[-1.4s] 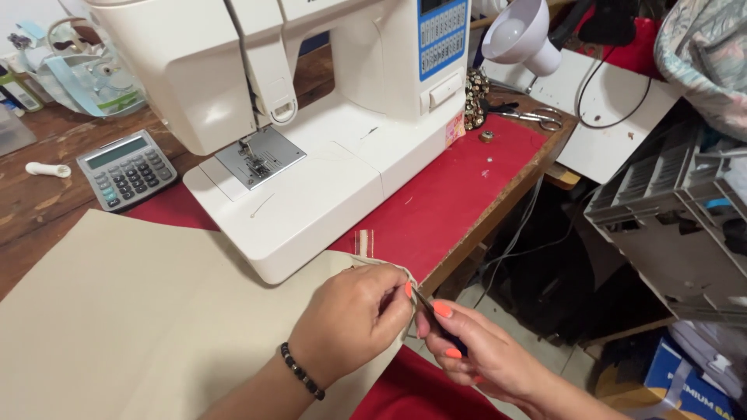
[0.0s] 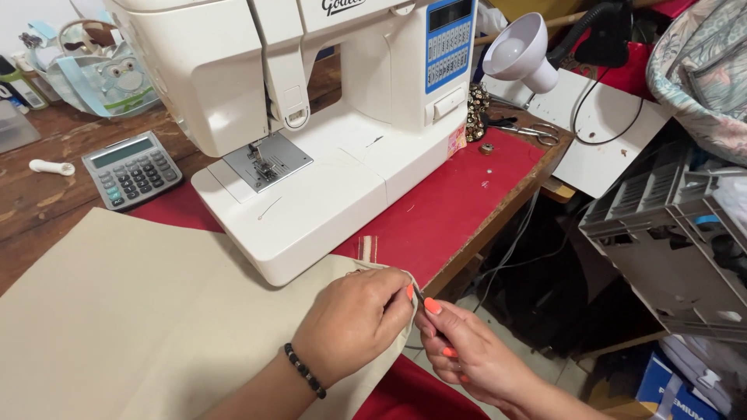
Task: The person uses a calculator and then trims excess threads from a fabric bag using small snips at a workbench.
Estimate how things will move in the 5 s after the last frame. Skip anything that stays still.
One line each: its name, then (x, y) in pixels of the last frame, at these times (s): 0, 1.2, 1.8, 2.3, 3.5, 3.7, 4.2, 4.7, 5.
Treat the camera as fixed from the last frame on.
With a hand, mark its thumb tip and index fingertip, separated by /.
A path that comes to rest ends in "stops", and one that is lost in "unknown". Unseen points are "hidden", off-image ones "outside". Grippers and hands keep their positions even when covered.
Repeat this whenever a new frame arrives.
blue-handled thread snips: (430, 313) (444, 282) (437, 328) (435, 323) (450, 295) (440, 291) (444, 285) (434, 302) (435, 291)
right hand: (426, 300)/(433, 336) (421, 292)/(418, 290) (431, 313)/(423, 345) (431, 308)/(425, 343) (416, 298)/(419, 298) (420, 298)/(420, 293) (419, 295)/(423, 293) (419, 305)/(425, 286) (420, 300)/(419, 286)

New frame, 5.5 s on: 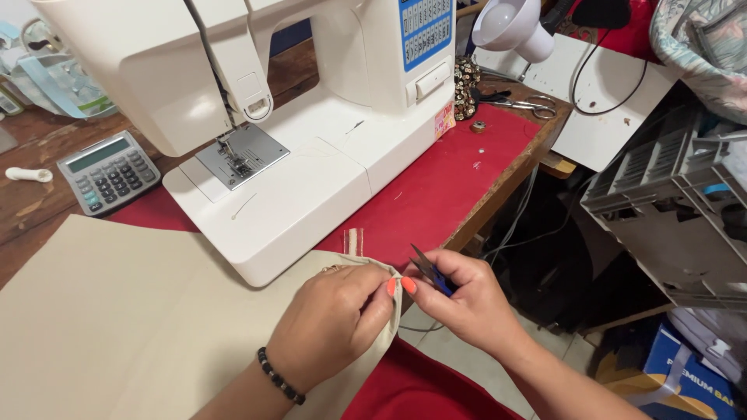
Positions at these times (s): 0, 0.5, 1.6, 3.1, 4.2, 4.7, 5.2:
blue-handled thread snips: (433, 273) (421, 281) (428, 281) (431, 327) (447, 291) (438, 296) (437, 289)
left hand: (383, 286)/(370, 306) (384, 291)/(376, 299) (381, 300)/(361, 317) (386, 300)/(364, 318) (389, 300)/(370, 318) (377, 299)/(363, 317) (397, 298)/(380, 320)
right hand: (406, 284)/(408, 282) (401, 288)/(402, 267) (403, 293)/(405, 292) (423, 311)/(420, 349) (412, 295)/(437, 314) (414, 302)/(417, 300) (414, 293)/(413, 290)

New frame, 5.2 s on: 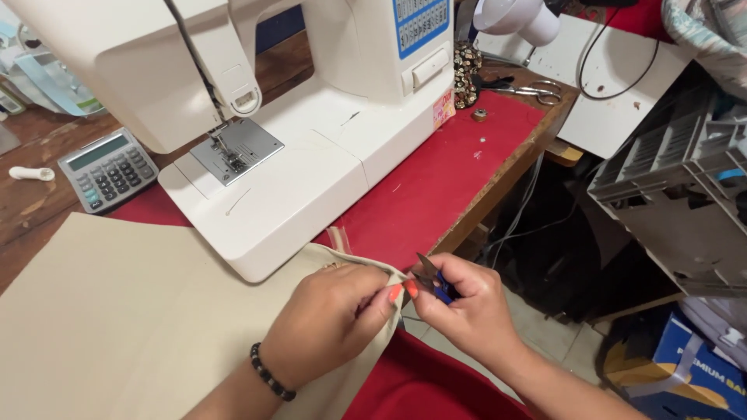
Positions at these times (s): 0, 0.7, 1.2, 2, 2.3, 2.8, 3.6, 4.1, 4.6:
beige fabric bag: (155, 321) (161, 320) (151, 305) (163, 305) (158, 323) stops
blue-handled thread snips: (434, 281) (440, 273) (434, 251) (460, 273) (445, 293) (439, 290) (430, 284) (426, 280) (430, 285)
left hand: (393, 291)/(376, 312) (386, 298)/(356, 313) (396, 267)/(376, 288) (398, 251)/(397, 259) (396, 257)/(393, 278) (392, 256)/(383, 278) stops
right hand: (411, 285)/(410, 282) (405, 287)/(413, 294) (404, 258)/(404, 256) (456, 252)/(422, 267) (441, 275)/(417, 299) (430, 274)/(428, 311) (422, 263)/(432, 305) (422, 262)/(432, 303) (426, 273)/(443, 309)

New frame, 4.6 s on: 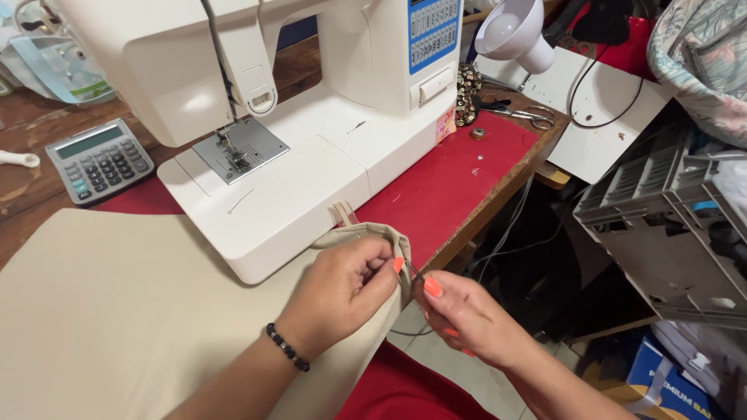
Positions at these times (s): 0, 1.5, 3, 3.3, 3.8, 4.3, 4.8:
beige fabric bag: (158, 317) (169, 300) (153, 317) (154, 322) (155, 331) (155, 329) (156, 324)
blue-handled thread snips: (428, 292) (436, 248) (439, 271) (458, 308) (434, 312) (427, 310) (423, 303)
left hand: (396, 264)/(383, 284) (402, 272)/(370, 292) (395, 286)/(373, 298) stops
right hand: (426, 280)/(440, 316) (408, 251)/(409, 253) (413, 277)/(413, 272) (452, 292)/(417, 309) (433, 293)/(414, 331) (426, 292)/(411, 330) (417, 287)/(427, 329)

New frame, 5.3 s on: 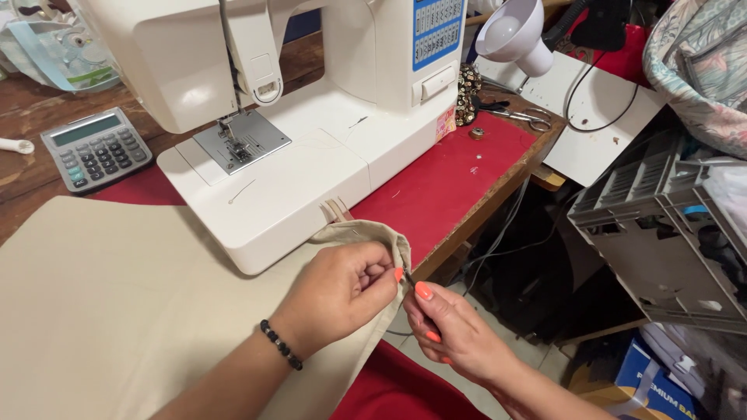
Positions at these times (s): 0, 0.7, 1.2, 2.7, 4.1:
blue-handled thread snips: (420, 299) (439, 270) (447, 265) (440, 272) (435, 313)
right hand: (418, 285)/(421, 326) (410, 276)/(413, 276) (419, 267)/(432, 282) (421, 275)/(424, 266) (436, 293)/(413, 330)

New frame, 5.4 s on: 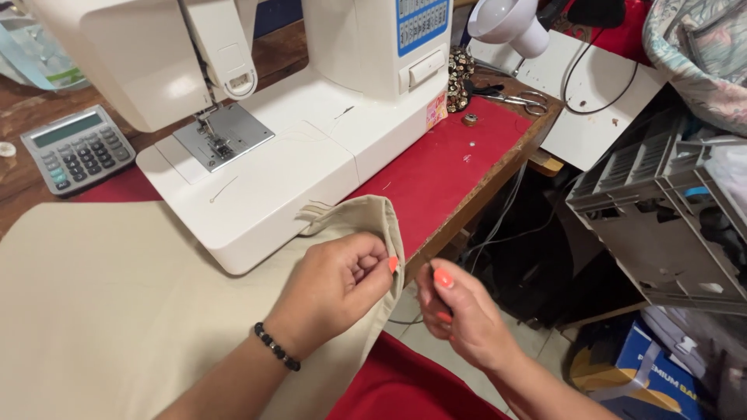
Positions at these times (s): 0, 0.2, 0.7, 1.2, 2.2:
blue-handled thread snips: (441, 293) (459, 264) (440, 249) (440, 235) (436, 247)
left hand: (387, 268)/(373, 285) (391, 269)/(380, 283) (394, 280)/(394, 244) (398, 272)/(378, 236) (379, 258)/(354, 275)
right hand: (435, 271)/(427, 302) (414, 266)/(412, 248) (403, 253)/(406, 245) (417, 236)/(405, 257) (400, 250)/(402, 249)

